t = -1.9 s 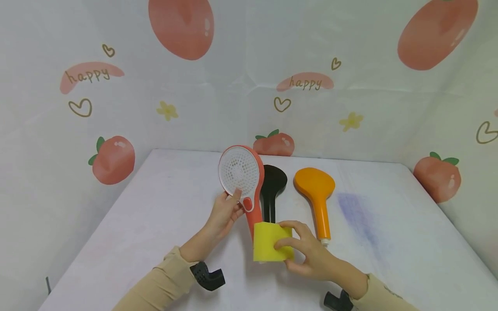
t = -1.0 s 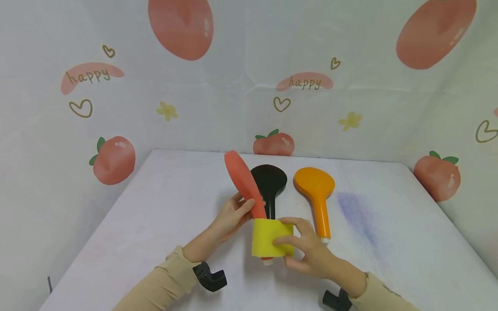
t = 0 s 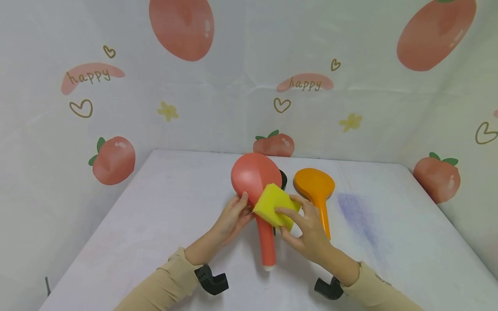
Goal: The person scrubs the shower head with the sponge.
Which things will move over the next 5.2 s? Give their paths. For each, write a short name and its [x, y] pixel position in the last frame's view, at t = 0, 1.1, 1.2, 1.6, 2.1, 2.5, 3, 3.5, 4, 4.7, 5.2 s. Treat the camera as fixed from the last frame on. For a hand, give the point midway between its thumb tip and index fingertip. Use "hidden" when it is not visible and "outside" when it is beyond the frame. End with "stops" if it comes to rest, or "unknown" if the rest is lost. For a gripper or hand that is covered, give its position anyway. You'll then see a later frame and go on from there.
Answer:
yellow sponge: [276, 207] [265, 230] [263, 241] [264, 247] [274, 210] [266, 227] [262, 253] [272, 216] [268, 245] [271, 234] [272, 241]
left hand: [251, 193] [246, 191] [244, 190] [243, 190] [247, 194] [246, 194] [242, 190] stops
right hand: [278, 221] [265, 245] [265, 256] [267, 261] [273, 224] [266, 241] [266, 265] [270, 232] [271, 257] [274, 249] [278, 252]

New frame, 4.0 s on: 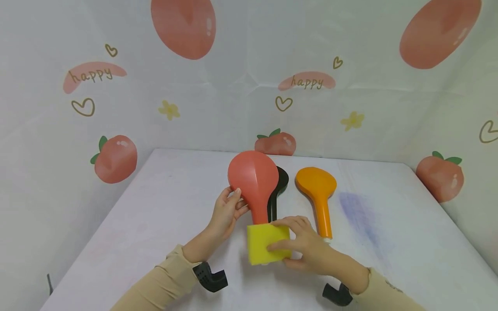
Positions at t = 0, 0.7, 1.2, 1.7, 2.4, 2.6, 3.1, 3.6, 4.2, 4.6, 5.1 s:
red shower head: [255, 193] [258, 190] [258, 190] [258, 191] [254, 184] [257, 186] [256, 186] [251, 182] [237, 173] [230, 169] [229, 168]
yellow sponge: [269, 244] [272, 233] [274, 239] [276, 216] [273, 216] [279, 199] [276, 208] [275, 226] [278, 226] [284, 219] [291, 213]
left hand: [239, 189] [240, 187] [241, 188] [242, 187] [235, 182] [239, 185] [238, 184] [232, 180] [217, 174] [212, 173] [213, 174]
right hand: [273, 255] [276, 248] [279, 251] [278, 233] [275, 229] [280, 215] [279, 223] [279, 240] [282, 237] [288, 228] [290, 221]

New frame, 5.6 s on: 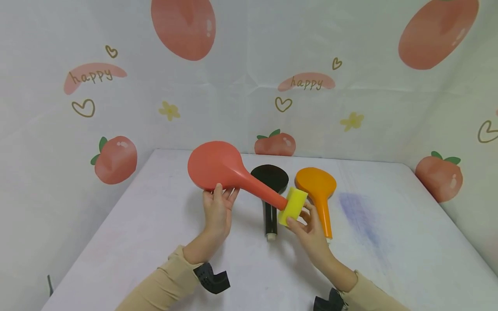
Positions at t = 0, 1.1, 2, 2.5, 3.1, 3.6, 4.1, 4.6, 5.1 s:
red shower head: [230, 173] [235, 179] [227, 184] [225, 187] stops
black shower head: [271, 183] [271, 183] [271, 183] [271, 183] [271, 183] [271, 183] [270, 191] [270, 196] [269, 191]
yellow sponge: [293, 207] [301, 199] [305, 199] [305, 199] [306, 199] [309, 194] [310, 195] [310, 196] [306, 191]
left hand: [215, 179] [218, 180] [213, 177] [213, 178] [209, 176] [251, 195] [266, 206] [271, 215] [270, 217]
right hand: [290, 212] [304, 202] [309, 201] [308, 202] [310, 201] [314, 197] [315, 197] [314, 198] [308, 194]

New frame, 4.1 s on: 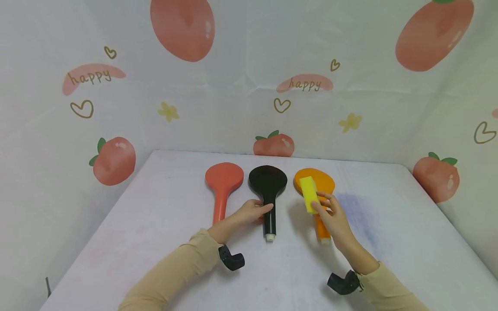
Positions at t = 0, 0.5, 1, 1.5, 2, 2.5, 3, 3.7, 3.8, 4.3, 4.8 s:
black shower head: [268, 192] [269, 197] [268, 192] [267, 201] [266, 206] [267, 204] [267, 205] [269, 206] [270, 206] [272, 207] [275, 209]
yellow sponge: [309, 195] [309, 196] [305, 191] [287, 188] [275, 196] [299, 178] [282, 191] [286, 183] [293, 177] [294, 174] [300, 168]
left hand: [265, 207] [270, 216] [269, 218] [268, 231] [268, 233] [267, 236] [268, 234] [269, 237] [269, 238] [271, 240] [272, 242]
right hand: [314, 197] [313, 198] [307, 195] [290, 200] [277, 212] [297, 193] [285, 204] [287, 194] [292, 189] [295, 186] [299, 179]

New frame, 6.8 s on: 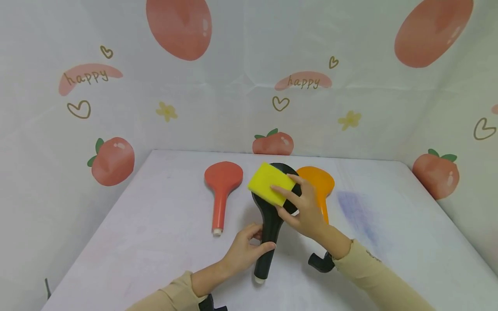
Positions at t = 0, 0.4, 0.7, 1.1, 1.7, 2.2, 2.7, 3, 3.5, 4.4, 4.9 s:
black shower head: [274, 210] [274, 208] [278, 197] [268, 209] [268, 207] [268, 206] [265, 210] [268, 206] [268, 208] [268, 199] [269, 197]
yellow sponge: [272, 185] [284, 168] [261, 203] [280, 190] [289, 187] [296, 180] [283, 200] [295, 180] [297, 185] [304, 178] [311, 172]
left hand: [273, 239] [273, 240] [271, 236] [268, 231] [267, 232] [268, 232] [267, 232] [267, 233] [267, 234] [266, 231] [264, 229]
right hand: [274, 196] [282, 181] [264, 216] [284, 204] [290, 202] [299, 194] [289, 211] [300, 193] [304, 199] [309, 187] [316, 176]

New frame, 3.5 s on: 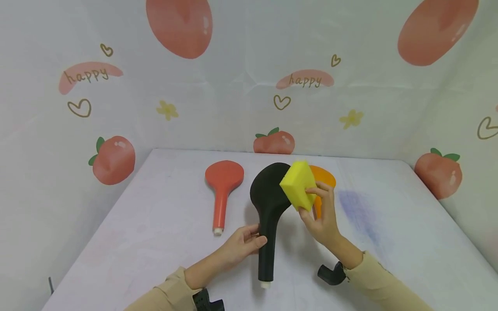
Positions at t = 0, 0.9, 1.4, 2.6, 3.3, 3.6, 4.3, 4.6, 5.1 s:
black shower head: [269, 207] [269, 198] [270, 197] [273, 197] [275, 201] [275, 200] [275, 201] [273, 206] [283, 193]
yellow sponge: [298, 185] [305, 178] [313, 172] [311, 161] [305, 165] [313, 167] [301, 171] [285, 185] [273, 199]
left hand: [268, 233] [267, 231] [265, 229] [256, 222] stops
right hand: [305, 199] [310, 187] [318, 176] [322, 164] [311, 173] [314, 173] [297, 183] [285, 198] [272, 213]

